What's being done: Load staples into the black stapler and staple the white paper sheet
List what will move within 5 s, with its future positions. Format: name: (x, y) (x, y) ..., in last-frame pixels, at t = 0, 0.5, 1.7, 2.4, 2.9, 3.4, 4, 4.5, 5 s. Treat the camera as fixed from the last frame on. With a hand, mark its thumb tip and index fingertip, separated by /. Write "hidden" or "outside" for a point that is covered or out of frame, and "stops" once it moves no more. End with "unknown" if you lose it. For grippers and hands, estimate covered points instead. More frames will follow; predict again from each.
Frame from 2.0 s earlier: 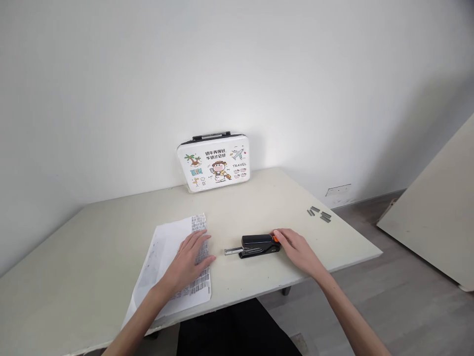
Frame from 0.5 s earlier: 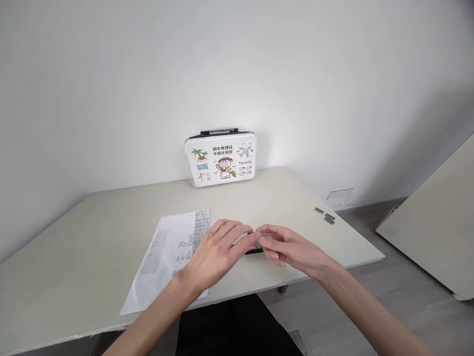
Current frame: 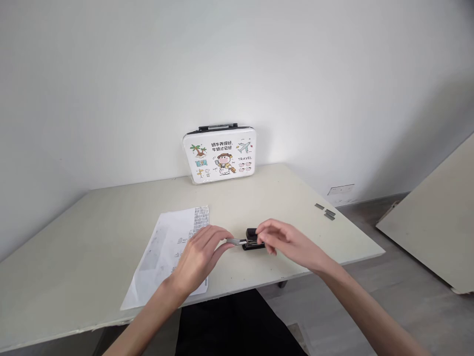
black stapler with orange button: (256, 239) (256, 239) (270, 236) (264, 240) (262, 244) (264, 246) (264, 248) (261, 252) (258, 255)
white printed paper sheet: (170, 253) (170, 253) (170, 253) (170, 253) (170, 253) (170, 253) (190, 256) (206, 245) (207, 243)
single strip of staples: (233, 241) (231, 242) (239, 241) (244, 250) hidden hidden hidden hidden hidden
left hand: (231, 245)/(233, 243) (232, 240)/(229, 243) (237, 241)/(234, 243) (245, 258)/(243, 250) (255, 258)/(251, 248) (214, 263)/(216, 249) (205, 302)/(205, 265) (229, 279)/(223, 251) (242, 266)/(241, 243)
right hand: (261, 235)/(259, 239) (289, 223)/(287, 226) (286, 224)/(284, 229) (281, 227)/(274, 228) (281, 231)/(275, 233) (277, 236)/(272, 229) (275, 245)/(273, 234) (274, 247)/(273, 235) (274, 223)/(271, 230)

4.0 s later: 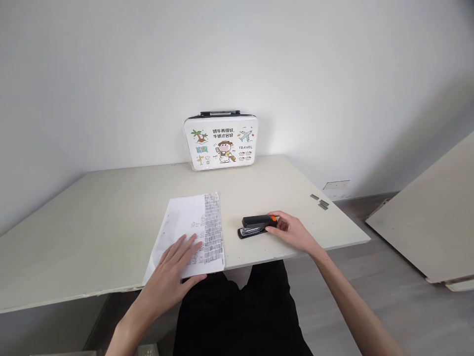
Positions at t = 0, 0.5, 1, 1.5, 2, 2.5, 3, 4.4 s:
black stapler with orange button: (258, 225) (256, 229) (253, 230) (251, 235) (249, 235) (248, 236) (248, 236) (265, 226)
white printed paper sheet: (188, 234) (203, 225) (204, 223) (208, 218) stops
left hand: (201, 275)/(202, 243) (224, 256)/(220, 232) (237, 245)/(237, 225) (247, 242)/(245, 220) unknown
right hand: (268, 228)/(267, 219) (268, 230)/(267, 220) (269, 208)/(266, 215) (237, 203)/(238, 213) (237, 204)/(240, 217) (236, 206)/(236, 214) (236, 208)/(235, 213) (233, 216)/(234, 211)

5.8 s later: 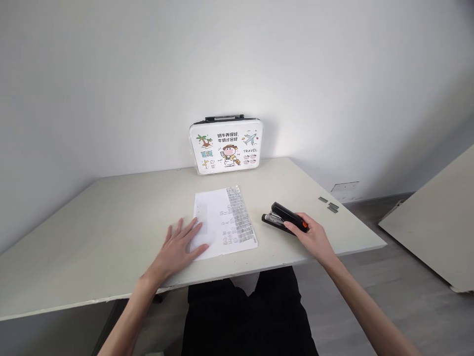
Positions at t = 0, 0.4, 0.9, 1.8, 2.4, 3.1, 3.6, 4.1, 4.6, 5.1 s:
black stapler with orange button: (286, 219) (291, 213) (291, 213) (238, 233) (237, 233) (228, 247) (244, 232) (219, 212) (196, 193) (199, 190)
white printed paper sheet: (224, 220) (272, 205) (297, 204) stops
single strip of staples: hidden hidden hidden hidden hidden (206, 246) (200, 246) (195, 246) (189, 246) (193, 241)
left hand: (205, 247)/(203, 225) (270, 229)/(257, 210) (270, 227)/(257, 210) (208, 231)/(207, 220) (189, 228)/(192, 223) (205, 232)/(213, 226) (206, 237)/(206, 221) (195, 233)/(197, 226) (187, 237)/(191, 228) (184, 234)/(195, 223)
right hand: (287, 222)/(289, 222) (293, 217)/(296, 213) (294, 217)/(297, 213) (256, 222)/(245, 223) (244, 234)/(241, 229) (241, 255)/(226, 259) (257, 238)/(250, 230) (222, 216)/(225, 211) (200, 196)/(200, 188) (194, 248)/(196, 241)

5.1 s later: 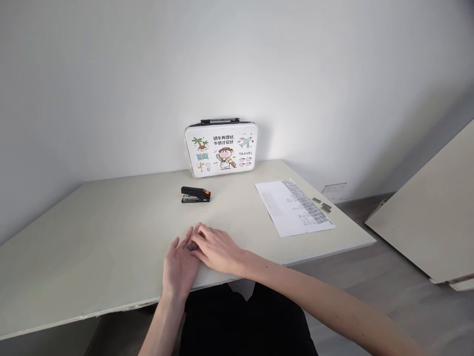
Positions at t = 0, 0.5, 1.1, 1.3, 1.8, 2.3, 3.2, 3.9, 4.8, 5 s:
single strip of staples: (193, 246) (257, 215) (302, 217) (254, 235) (249, 244) (330, 214) stops
left hand: (182, 239)/(192, 227) (187, 238)/(194, 226) (212, 231)/(217, 229) (261, 249)/(257, 229) (256, 251)/(256, 249) (214, 247)/(212, 238) (195, 247)/(196, 242) (193, 241)/(195, 241) stops
right hand: (192, 253)/(194, 246) (261, 218)/(258, 221) (305, 220)/(306, 227) (258, 236)/(262, 245) (253, 243)/(257, 252) (333, 214)/(335, 220) (280, 234)/(286, 246) stops

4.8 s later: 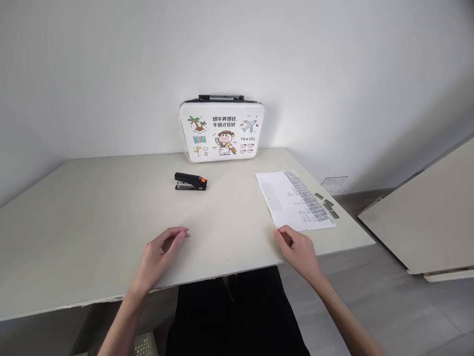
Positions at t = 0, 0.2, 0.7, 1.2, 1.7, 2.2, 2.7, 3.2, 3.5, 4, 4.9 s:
white printed paper sheet: (293, 199) (293, 199) (293, 199) (293, 199) (293, 199) (293, 199) (293, 199) (293, 199) (293, 199) (290, 201) (201, 244)
left hand: (184, 234)/(186, 234) (185, 236)/(187, 234) (186, 231)/(187, 231) (190, 226)/(190, 229) (189, 228)/(190, 230) (188, 228)/(190, 229) (185, 224)/(186, 228) (184, 226)/(186, 229) (184, 228)/(186, 229) (185, 230)/(186, 230) (181, 251)/(187, 229)
right hand: (276, 233)/(281, 244) (277, 234)/(282, 244) (280, 228)/(286, 241) (285, 218)/(289, 233) (282, 220)/(287, 234) (282, 220)/(286, 233) (281, 222)/(285, 235) (286, 219)/(289, 232) (288, 219)/(289, 231) (275, 235)/(274, 218) (319, 210)/(331, 199)

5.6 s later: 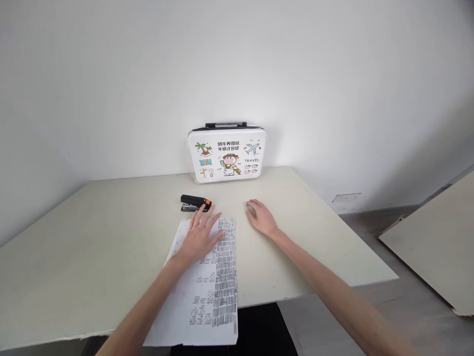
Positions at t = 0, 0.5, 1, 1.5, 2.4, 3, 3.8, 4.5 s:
white printed paper sheet: (199, 277) (194, 270) (188, 271) (186, 268) (185, 266) (187, 263) (189, 258) (189, 258)
small pile of staple strips: (250, 210) (214, 205) (203, 202) (208, 203) stops
left hand: (223, 231)/(222, 215) (211, 221)/(214, 211) (208, 224)/(209, 213) (205, 224)/(209, 214) (212, 219)/(213, 207) (191, 260)/(193, 237) (159, 245)/(162, 236) (162, 245)/(163, 237)
right hand: (248, 211)/(246, 203) (213, 206)/(209, 203) (204, 193)/(200, 200) (224, 201)/(219, 203) (283, 248)/(273, 246) (284, 262)/(275, 257) (289, 251)/(283, 254) (290, 249)/(284, 253)

